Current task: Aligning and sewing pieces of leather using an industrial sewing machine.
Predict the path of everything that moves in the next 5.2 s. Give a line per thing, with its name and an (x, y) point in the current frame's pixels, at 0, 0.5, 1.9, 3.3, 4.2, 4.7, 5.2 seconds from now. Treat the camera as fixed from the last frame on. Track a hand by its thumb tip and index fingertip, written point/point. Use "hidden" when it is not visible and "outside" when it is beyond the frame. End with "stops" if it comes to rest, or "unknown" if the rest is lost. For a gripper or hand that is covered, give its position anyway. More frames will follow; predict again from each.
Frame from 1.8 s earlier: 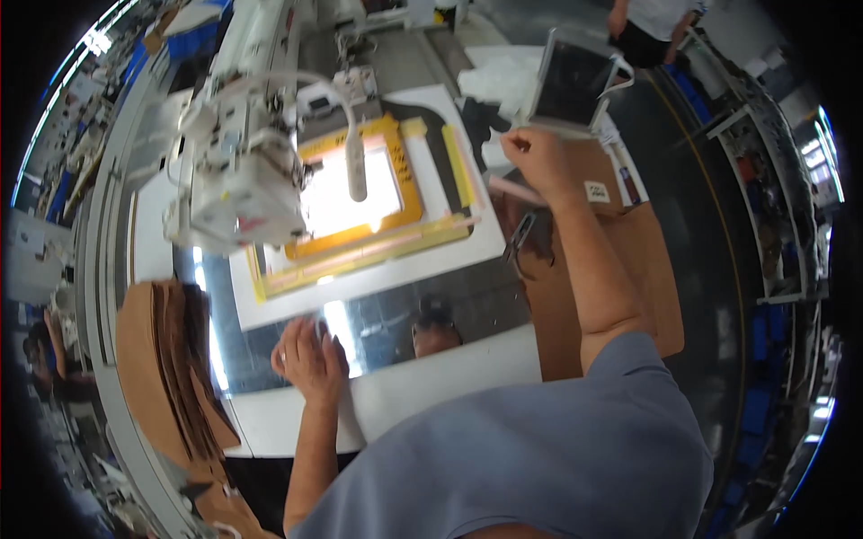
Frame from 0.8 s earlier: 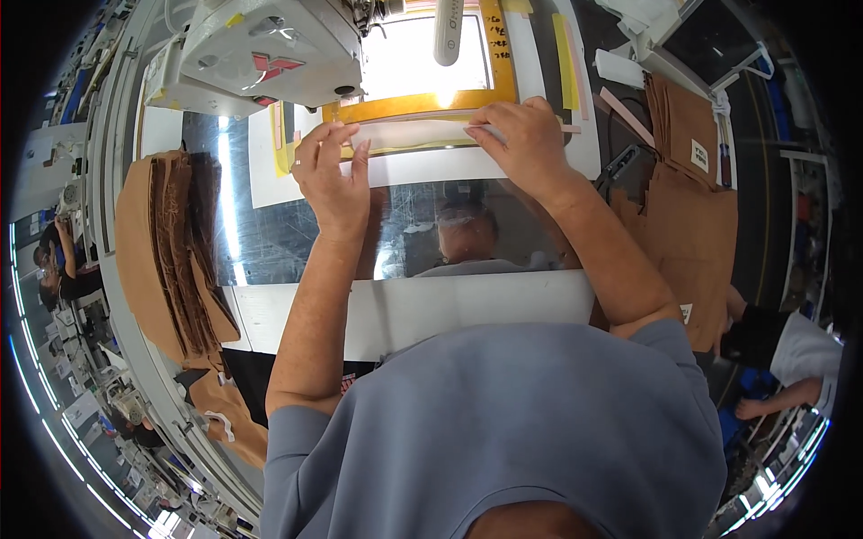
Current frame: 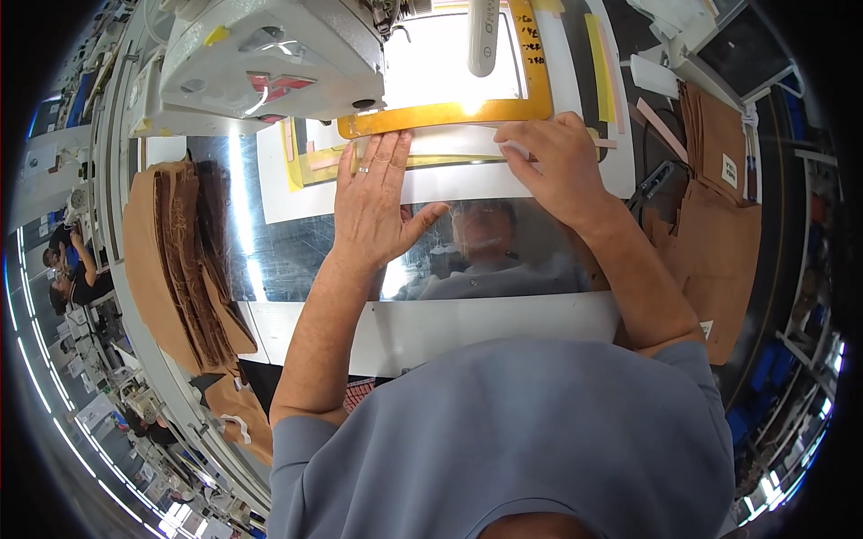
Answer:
large brown leather panel: (148, 263) (148, 263) (148, 263) (148, 263) (148, 263) (154, 293) (175, 246)
left hand: (449, 207)/(405, 135) (457, 221)/(423, 142) (449, 205)/(402, 133) (464, 191)/(403, 129) (442, 180)/(379, 134) (151, 229)/(148, 234) (154, 225)/(150, 228)
right hand: (503, 149)/(501, 140) (480, 149)/(490, 134) (506, 153)/(499, 135) (480, 193)/(494, 128) (489, 181)/(514, 119) (534, 221)/(530, 178) (529, 234)/(522, 196)

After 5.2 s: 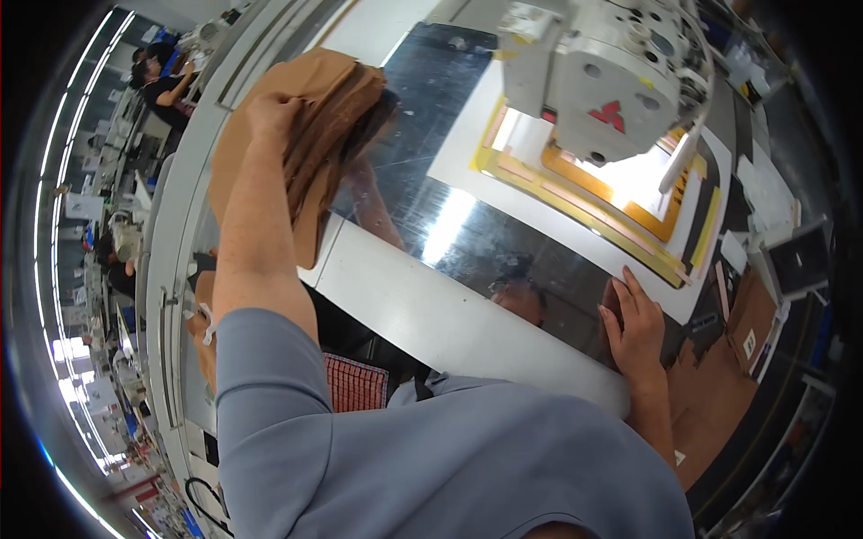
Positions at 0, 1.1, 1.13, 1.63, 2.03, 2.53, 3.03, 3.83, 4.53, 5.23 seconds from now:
large brown leather panel: (286, 135) (588, 327) (584, 324) (561, 299) (557, 286) (576, 243) (614, 189) (632, 186) (643, 189) (637, 177)
left hand: (290, 102)/(281, 101) (555, 279)/(562, 234) (548, 281)/(555, 239) (497, 200)/(478, 179) (503, 165)/(487, 162) (502, 108)/(496, 103) (488, 89)/(482, 82) (491, 182)/(480, 134) (500, 201)/(492, 148) (497, 196)/(492, 150)
right hand: (605, 311)/(617, 281) (641, 287)/(649, 295) (640, 285)/(649, 296) (646, 259)/(653, 270) (654, 247)/(658, 254) (673, 203)/(679, 212) (692, 148)/(698, 157) (692, 192)/(704, 193) (712, 181)/(718, 188) (655, 271)/(683, 237)

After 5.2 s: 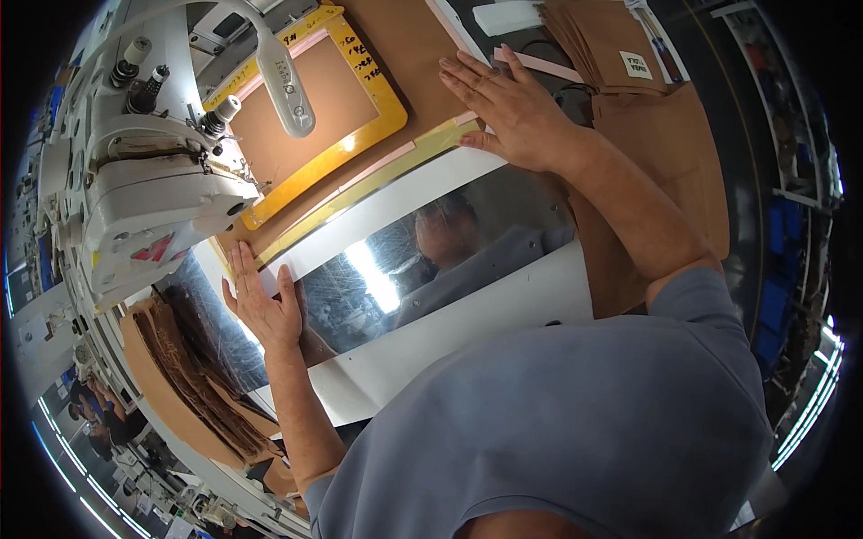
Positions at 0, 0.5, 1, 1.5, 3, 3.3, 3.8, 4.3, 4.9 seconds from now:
large brown leather panel: (330, 108) (324, 121) (321, 118) (323, 115) (332, 109) (315, 120) (324, 115) stops
left hand: (282, 265)/(243, 243) (289, 260)/(244, 235) (295, 249)/(242, 227) (296, 253)/(241, 228) (273, 264)/(229, 243) (277, 260)/(233, 242) (277, 254)/(235, 239) (277, 253)/(230, 237) (270, 262)/(234, 243)
right hand: (458, 137)/(445, 75) (481, 168)/(460, 111) (481, 159)/(460, 110) (474, 163)/(452, 108) (476, 156)/(477, 94) (482, 153)/(474, 94) (487, 141)/(480, 85) (487, 137)/(478, 86) (480, 147)/(474, 93)

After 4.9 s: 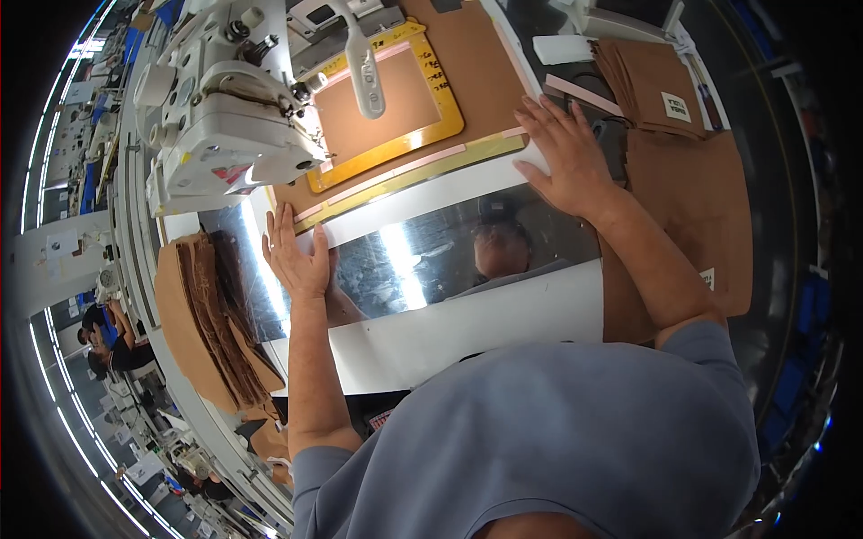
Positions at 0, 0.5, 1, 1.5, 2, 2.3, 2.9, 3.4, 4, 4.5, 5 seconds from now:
large brown leather panel: (391, 115) (487, 74) stops
small brown pocket piece with white label: (657, 85) (657, 85) (646, 82) (476, 167) (475, 173) (457, 158) (384, 114) (380, 120) (375, 124) (373, 131) (379, 122)
left hand: (318, 229)/(289, 204) (309, 234)/(293, 221) (310, 237)/(294, 224) (418, 185)/(430, 177) (442, 218)/(422, 182) (411, 195)/(389, 170) (361, 182)/(355, 171) (364, 185)/(344, 162) (359, 195)/(344, 170) (362, 191)/(344, 165) (389, 189)/(358, 162)
right hand: (521, 161)/(522, 113) (588, 101)/(599, 84) (639, 107)/(645, 105) (440, 215)/(452, 198) (424, 145)/(420, 122) (407, 118)/(413, 109) (320, 70)/(325, 83) (334, 99)/(338, 102) (335, 122)/(332, 108) (341, 138)/(338, 115) (342, 134)/(330, 97)

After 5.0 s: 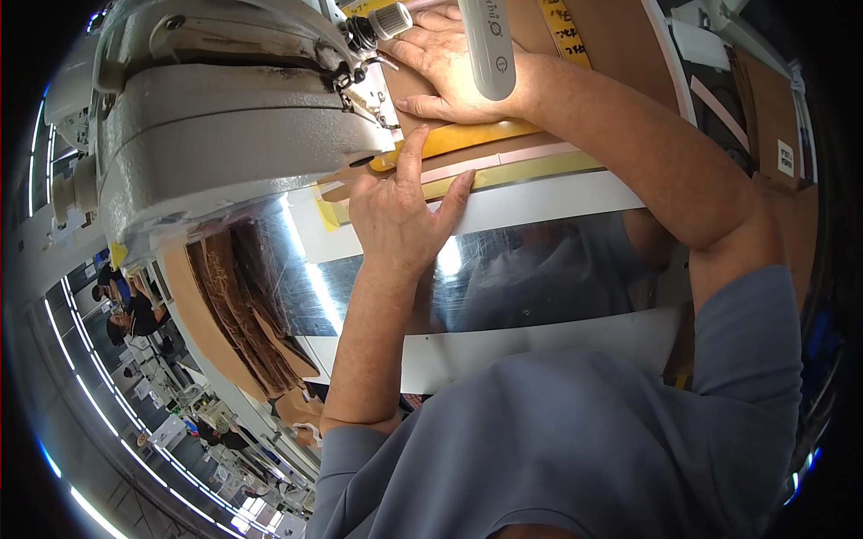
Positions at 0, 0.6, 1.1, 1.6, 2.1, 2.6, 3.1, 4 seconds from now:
small brown pocket piece with white label: (465, 81) (464, 72) (465, 74) (467, 76) (470, 90) (478, 108) (485, 131) (497, 168)
left hand: (470, 174)/(428, 133) (478, 169)/(415, 124) (482, 170)/(418, 125) (485, 174)/(421, 128) (484, 195)/(436, 149) (489, 221)/(440, 174) (493, 242)/(449, 199) (497, 272)/(459, 238)
right hand: (403, 90)/(385, 36) (409, 97)/(392, 37) (401, 89)/(382, 31) (400, 94)/(387, 39) (415, 102)/(392, 55) (422, 113)/(391, 80) (433, 142)/(406, 107) (446, 175)/(416, 138)

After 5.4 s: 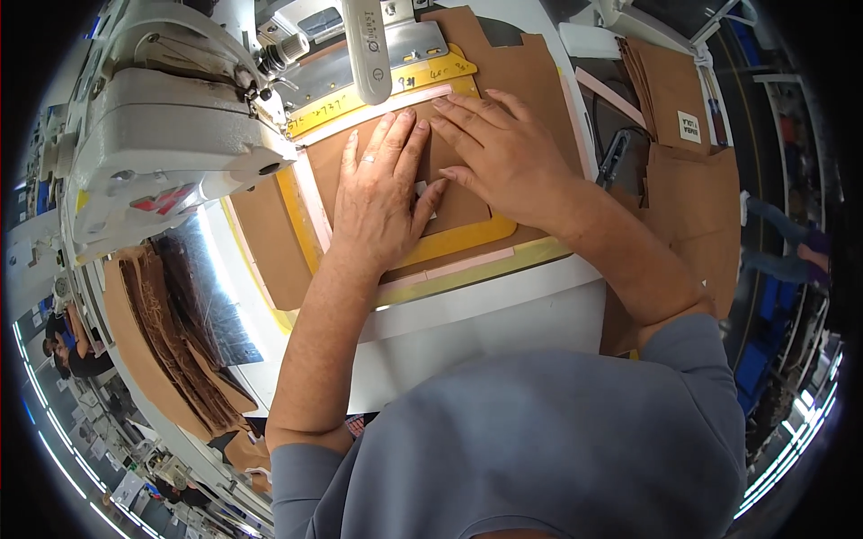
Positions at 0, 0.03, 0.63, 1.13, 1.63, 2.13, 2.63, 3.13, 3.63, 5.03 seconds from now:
small brown pocket piece with white label: (398, 182) (398, 181) (401, 179) (400, 178) (399, 179) (401, 179) (403, 177) (393, 178) (380, 182) (333, 196)
left hand: (437, 184)/(424, 125) (438, 182)/(424, 122) (443, 179)/(438, 120) (427, 180)/(417, 122) (423, 182)/(411, 123) (429, 182)/(412, 125) (420, 194)/(389, 135) (395, 197)/(367, 147) (386, 195)/(357, 149) (335, 204)/(293, 166)
right hand: (444, 173)/(440, 118) (446, 173)/(441, 118) (448, 168)/(446, 116) (453, 163)/(456, 107) (446, 160)/(451, 105) (455, 155)/(453, 105) (430, 175)/(421, 129) (412, 179)/(406, 122) (406, 181)/(397, 124) (365, 196)/(352, 140)

